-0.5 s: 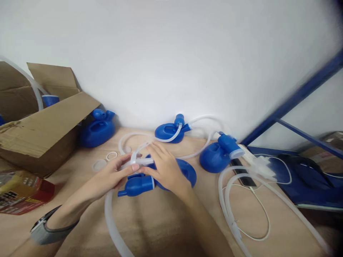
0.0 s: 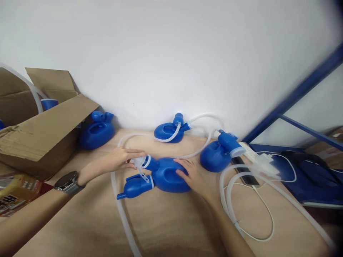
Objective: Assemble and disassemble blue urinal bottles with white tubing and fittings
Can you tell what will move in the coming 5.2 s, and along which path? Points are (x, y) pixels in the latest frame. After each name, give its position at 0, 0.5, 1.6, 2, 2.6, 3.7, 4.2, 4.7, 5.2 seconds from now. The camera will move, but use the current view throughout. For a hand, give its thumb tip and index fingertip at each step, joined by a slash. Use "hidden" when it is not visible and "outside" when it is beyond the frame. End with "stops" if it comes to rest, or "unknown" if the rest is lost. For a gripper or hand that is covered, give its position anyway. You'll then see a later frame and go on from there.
long white tube: (120, 207) (127, 204) (130, 204) (131, 201) (132, 205) (111, 227) (122, 215) (123, 217) (115, 228)
white tube connector cap with strap: (142, 162) (145, 163) (144, 169) (143, 170) (147, 166) (145, 165) (150, 174) stops
left hand: (138, 165)/(147, 154) (135, 155)/(151, 159) (146, 182)/(149, 164) (148, 177)/(152, 165) (155, 172)/(149, 163) (154, 153)/(150, 164) (160, 157)/(163, 161) (159, 150)/(154, 165) (153, 186)/(160, 164)

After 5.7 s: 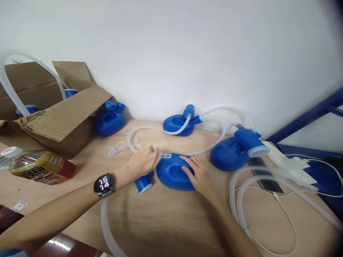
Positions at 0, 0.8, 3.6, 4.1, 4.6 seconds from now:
long white tube: (105, 214) (113, 210) hidden hidden (121, 205)
white tube connector cap with strap: (160, 156) hidden (154, 146) stops
blue funnel cup with handle: (143, 182) (143, 182) (130, 162) (135, 166) (107, 163)
left hand: (158, 156)/(155, 158) (167, 161)/(164, 162) (129, 167)/(136, 154) (133, 172)/(139, 156) (110, 169)/(106, 155)

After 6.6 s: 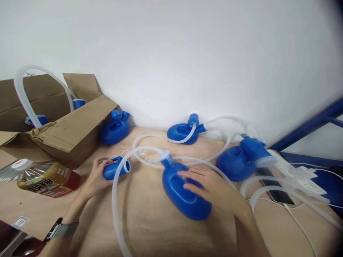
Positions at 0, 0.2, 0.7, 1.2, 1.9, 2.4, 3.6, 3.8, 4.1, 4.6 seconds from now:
blue urinal bottle: (185, 190) (186, 192) (193, 197) stops
blue funnel cup with handle: (116, 168) (95, 160) (166, 178) (166, 162) (176, 160) (192, 176) (192, 174) (192, 176) (196, 184) (197, 187)
translucent round lid with strap: hidden (84, 151) (199, 178) (207, 160) (214, 172) (220, 183) (221, 173) (220, 174) (224, 185) (226, 187)
left hand: (118, 176)/(113, 164) (101, 165)/(90, 152) (160, 216)/(174, 157) (172, 182)/(180, 143) (179, 170)/(176, 145) (183, 172)/(194, 175) (182, 172)/(202, 174) (185, 177)/(203, 177) (189, 186)/(209, 190) (191, 190)/(216, 193)
right hand: (184, 185)/(176, 175) (184, 189)/(175, 178) (184, 177)/(175, 153) (231, 150)/(217, 138) unknown

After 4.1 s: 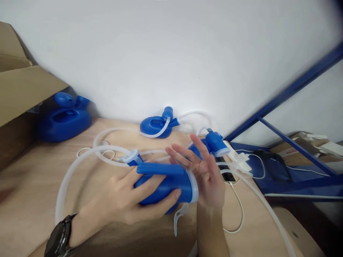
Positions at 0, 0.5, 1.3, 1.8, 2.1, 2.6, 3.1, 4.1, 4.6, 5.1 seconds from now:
blue funnel cup with handle: (165, 186) (166, 188) (156, 171) (159, 189) (159, 193) (156, 175) (154, 173) (155, 173) (156, 175) (154, 170)
translucent round lid with strap: (193, 186) (195, 189) (182, 171) (188, 199) (185, 187) (180, 174) (176, 166) (178, 168) (174, 165) (171, 162)
left hand: (157, 189)/(179, 191) (160, 193)/(185, 192) (155, 187)/(158, 154) (159, 196)/(165, 168) (160, 202)/(165, 170) (148, 184)/(162, 170) (147, 182)/(158, 168) (142, 173)/(163, 171) (147, 177)/(166, 173) (148, 173)/(163, 168)
right hand: (206, 153)/(184, 135) (202, 154)/(180, 138) (206, 162)/(190, 139) (184, 175)/(187, 137) unknown

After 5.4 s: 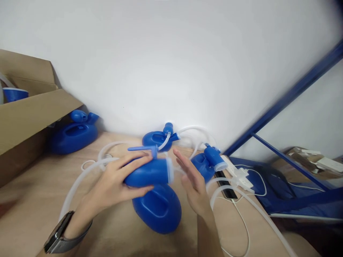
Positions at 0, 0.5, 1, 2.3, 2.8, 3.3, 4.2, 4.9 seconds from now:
long white tube: (71, 194) (71, 194) (71, 194) (208, 231) (207, 230) (221, 184) (193, 192) (209, 175)
blue funnel cup with handle: (147, 172) (159, 186) (158, 186) hidden hidden hidden (74, 145) (121, 155)
translucent round lid with strap: (170, 170) (181, 186) (180, 187) hidden hidden hidden (28, 147) (91, 158)
left hand: (151, 181)/(153, 157) (158, 193)/(166, 178) (157, 192)/(165, 177) unknown
right hand: (179, 173)/(175, 150) (196, 173)/(192, 146) (189, 173)/(187, 144) (206, 216)/(204, 197) (208, 204)/(207, 200) (219, 186)/(224, 185) (152, 154)/(150, 154) (174, 157)/(170, 155)

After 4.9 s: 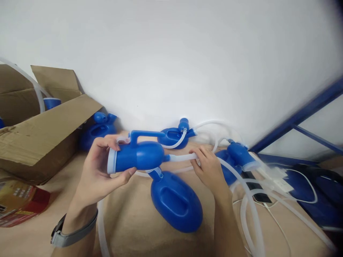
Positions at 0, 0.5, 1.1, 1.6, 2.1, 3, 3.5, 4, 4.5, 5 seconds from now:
long white tube: (238, 178) (252, 193) (245, 187) (243, 186) (250, 193) (250, 195) (261, 187) (259, 182) (279, 178) (278, 189)
blue funnel cup with handle: (139, 156) (129, 159) (136, 170) (145, 170) (154, 171) (170, 174) (171, 164) (169, 169) (173, 182) (176, 177)
translucent round lid with strap: (112, 160) (99, 161) (105, 170) (117, 172) (127, 173) (144, 176) (148, 159) (144, 165) (144, 177) (149, 171)
left hand: (134, 166)/(117, 152) (128, 169)/(109, 151) (129, 177)/(114, 163) (142, 182)/(130, 140) unknown
right hand: (193, 156)/(189, 153) (197, 171)/(189, 158) (181, 186)/(178, 173) (186, 174)/(183, 177) (196, 168)/(204, 189) (198, 164)/(192, 180) (201, 166)/(195, 176) (201, 162)/(200, 182) (210, 165)/(204, 177) (218, 172)/(213, 189)

